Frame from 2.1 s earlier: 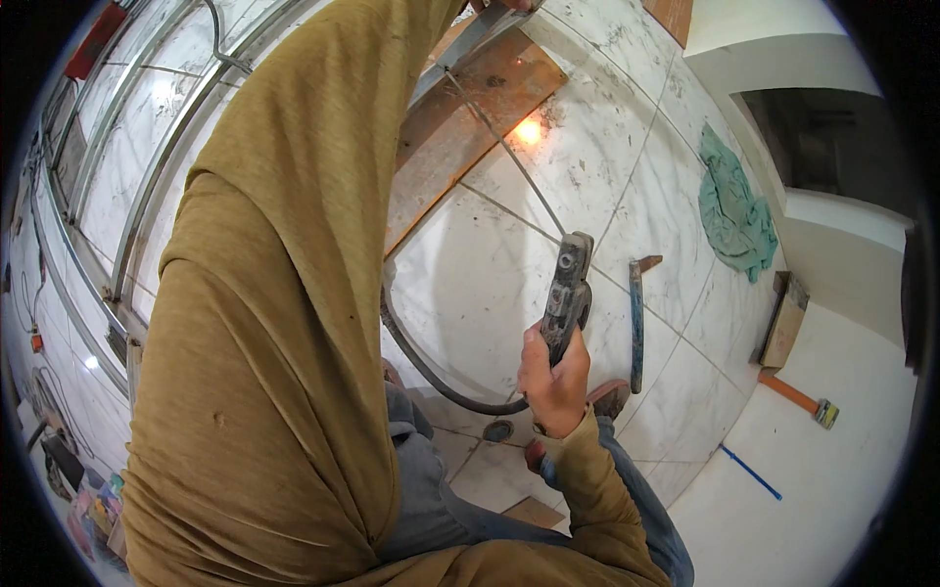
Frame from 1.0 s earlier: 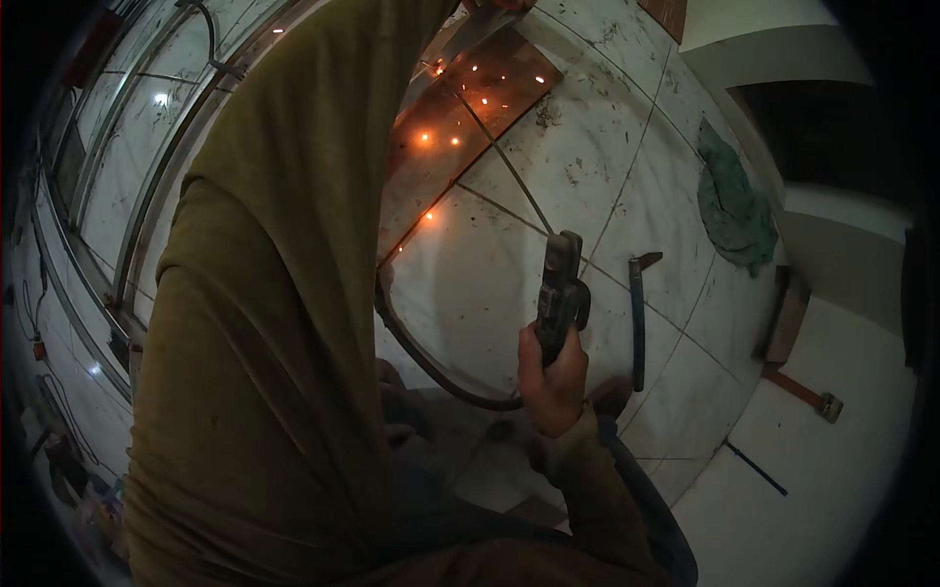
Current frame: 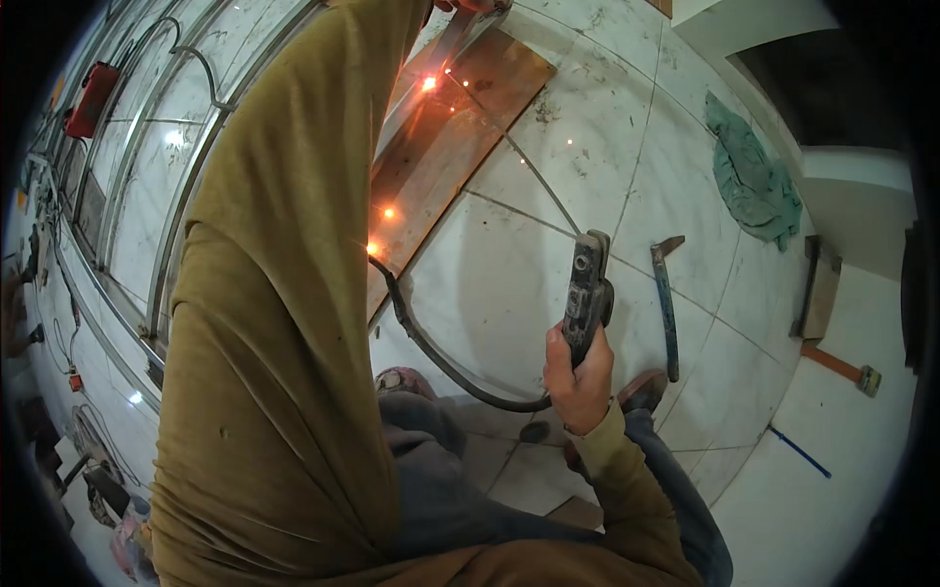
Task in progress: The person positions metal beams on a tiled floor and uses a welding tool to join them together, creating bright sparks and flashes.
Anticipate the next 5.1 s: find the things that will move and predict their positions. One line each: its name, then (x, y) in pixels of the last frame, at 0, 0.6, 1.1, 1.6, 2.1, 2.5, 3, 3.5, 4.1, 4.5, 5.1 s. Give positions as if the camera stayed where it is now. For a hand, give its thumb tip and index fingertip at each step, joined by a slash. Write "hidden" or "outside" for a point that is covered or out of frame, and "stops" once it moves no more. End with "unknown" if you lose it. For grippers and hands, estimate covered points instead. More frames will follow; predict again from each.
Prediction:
welding electrode holder with rod and cable: (586, 293) (564, 286) (566, 289) (563, 280) (553, 265) (559, 271) (554, 273) (563, 270) (558, 266) (570, 272) (567, 278)
left hand: (485, 14)/outside outside (474, 7)/outside (474, 8)/outside (466, 3)/outside (484, 4)/outside (472, 2)/outside (474, 3)/outside stops
right hand: (551, 337)/(555, 332) (536, 330)/(544, 324) (536, 331)/(546, 324) (537, 324)/(548, 316) (530, 311)/(544, 302) (533, 315)/(549, 312) (529, 318)/(547, 308) (537, 316)/(546, 308) (534, 311)/(547, 305) (540, 316)/(552, 307) (540, 321)/(550, 315)

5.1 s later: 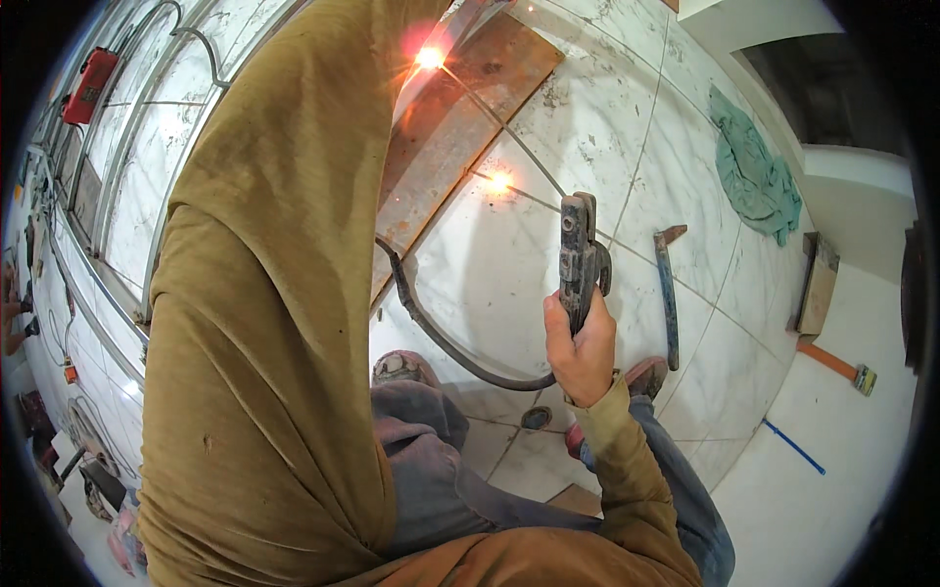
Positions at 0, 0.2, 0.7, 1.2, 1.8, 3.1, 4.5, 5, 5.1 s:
welding electrode holder with rod and cable: (577, 258) (578, 259) (575, 256) (613, 276) (553, 293) (549, 281) (545, 262) (542, 255) (544, 254)
right hand: (550, 301)/(560, 295) (549, 304)/(560, 292) (553, 309)/(561, 296) (602, 286)/(583, 293) (544, 307)/(524, 312) (537, 296)/(517, 298) (528, 278)/(518, 287) stops

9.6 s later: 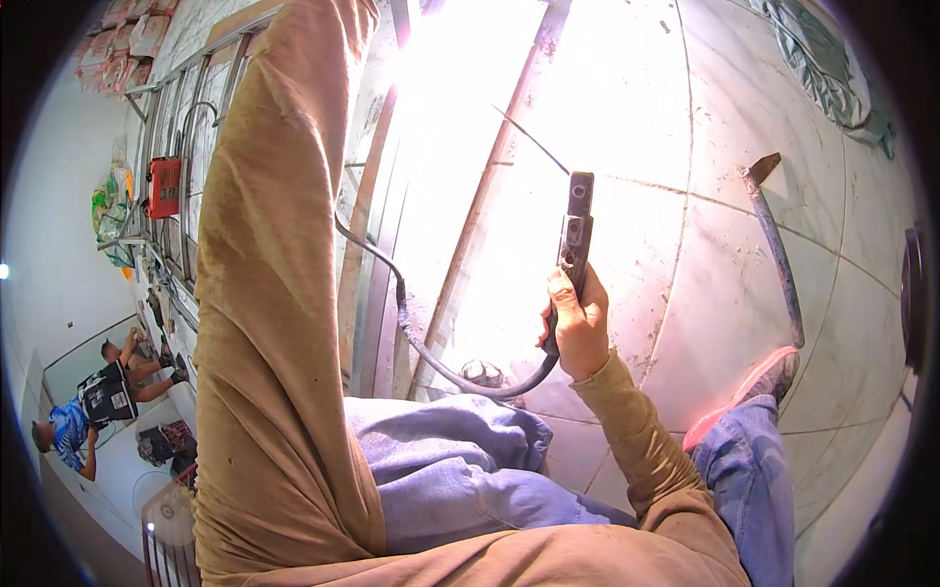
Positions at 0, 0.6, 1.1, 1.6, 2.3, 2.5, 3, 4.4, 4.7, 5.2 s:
welding electrode holder with rod and cable: (576, 241) (580, 236) (668, 194) (633, 101) (177, 274) (103, 318) (232, 157) (111, 313) (186, 245) (264, 185)
left hand: outside outside outside outside (196, 276)/(206, 274) (120, 339)/(112, 335) (224, 178)/(241, 190) (126, 329)/(116, 318) (203, 263)/(198, 262) (263, 209)/(257, 193)
right hand: (554, 272)/(549, 274) (561, 263)/(556, 276) (656, 206)/(638, 205) (622, 138)/(573, 113) (201, 344)/(257, 315) (312, 106)/(328, 121) outside outside outside outside

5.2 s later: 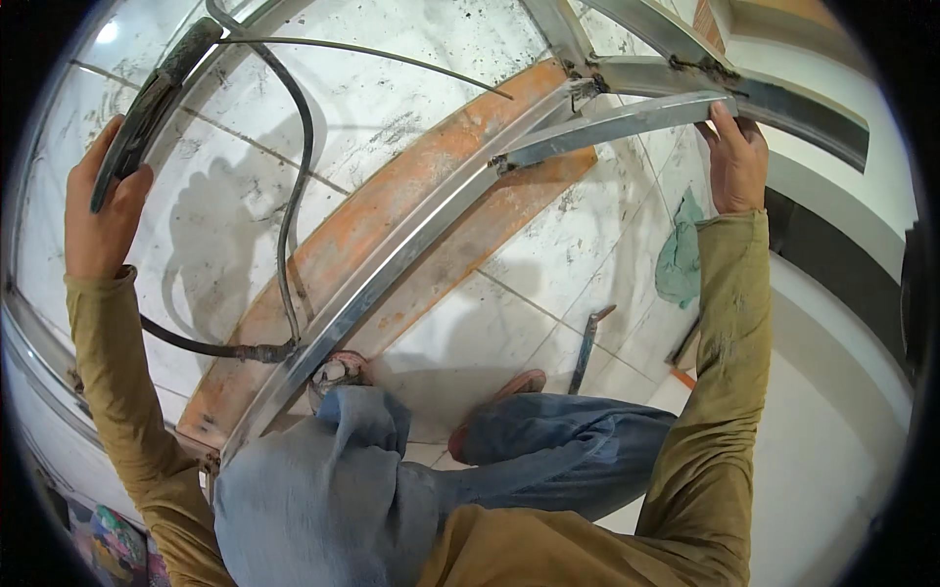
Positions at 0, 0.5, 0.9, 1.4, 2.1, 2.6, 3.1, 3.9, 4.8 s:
welding electrode holder with rod and cable: (150, 110) (194, 97) (199, 94) (202, 95) (199, 99) (213, 96) (188, 110) (192, 107) (199, 105)
left hand: (134, 164)/(128, 118) (166, 147)/(165, 103) (175, 143)/(169, 103) (172, 146)/(169, 104) (162, 141)/(166, 106) (179, 135)/(189, 98) (175, 152)/(176, 96) (174, 147)/(175, 98) (171, 142)/(181, 105)

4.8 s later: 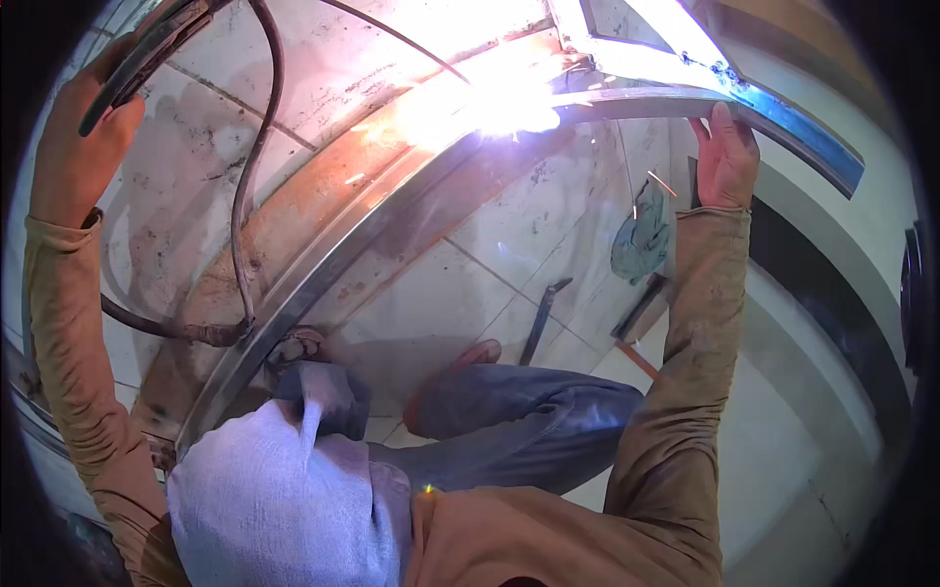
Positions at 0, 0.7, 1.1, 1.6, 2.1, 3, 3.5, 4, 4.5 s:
welding electrode holder with rod and cable: (154, 47) (160, 40) (163, 44) (148, 45) (152, 46) (133, 55) (148, 50) (152, 48) (143, 48)
left hand: (117, 92)/(134, 48) (127, 92)/(145, 33) (134, 81)/(148, 34) (122, 97)/(134, 38) (124, 90)/(145, 33) (118, 97)/(125, 45) (132, 92)/(140, 35) (133, 91)/(140, 38) (123, 93)/(138, 41)
right hand: (723, 104)/(723, 89) (724, 106)/(722, 91) (732, 126)/(724, 97) (725, 106)/(721, 94) stops

